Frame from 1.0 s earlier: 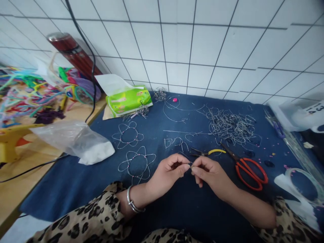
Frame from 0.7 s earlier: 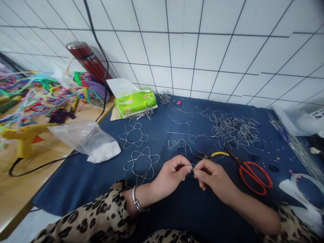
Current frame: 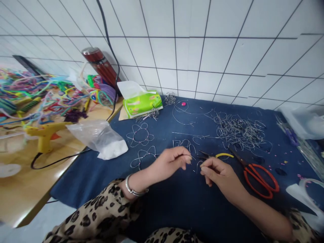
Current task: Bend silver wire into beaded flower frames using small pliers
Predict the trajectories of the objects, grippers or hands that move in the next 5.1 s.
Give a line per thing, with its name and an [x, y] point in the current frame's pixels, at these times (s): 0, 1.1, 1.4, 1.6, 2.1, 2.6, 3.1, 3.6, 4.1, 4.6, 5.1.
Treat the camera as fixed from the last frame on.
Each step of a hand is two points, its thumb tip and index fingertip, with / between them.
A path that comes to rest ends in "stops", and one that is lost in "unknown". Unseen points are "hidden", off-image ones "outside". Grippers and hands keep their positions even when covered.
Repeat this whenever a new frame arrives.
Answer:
tangled pile of silver wire pieces: [240, 131] [240, 131] [240, 131] [240, 131] [240, 131] [240, 131] [238, 133] [247, 133] [245, 134] [242, 133] [246, 126]
left hand: [189, 158]/[190, 161] [176, 143]/[178, 145] [176, 144]/[179, 141] [176, 144]/[178, 142] [181, 152]/[186, 153] [180, 151]/[184, 151] stops
right hand: [203, 168]/[202, 170] [202, 164]/[196, 160] [201, 166]/[196, 162] [206, 166]/[201, 161] [227, 176]/[222, 158] [233, 169]/[227, 158] [233, 134]/[231, 125] [259, 121]/[254, 118] [258, 118]/[252, 113] [258, 145]/[254, 137] [274, 111]/[273, 104]

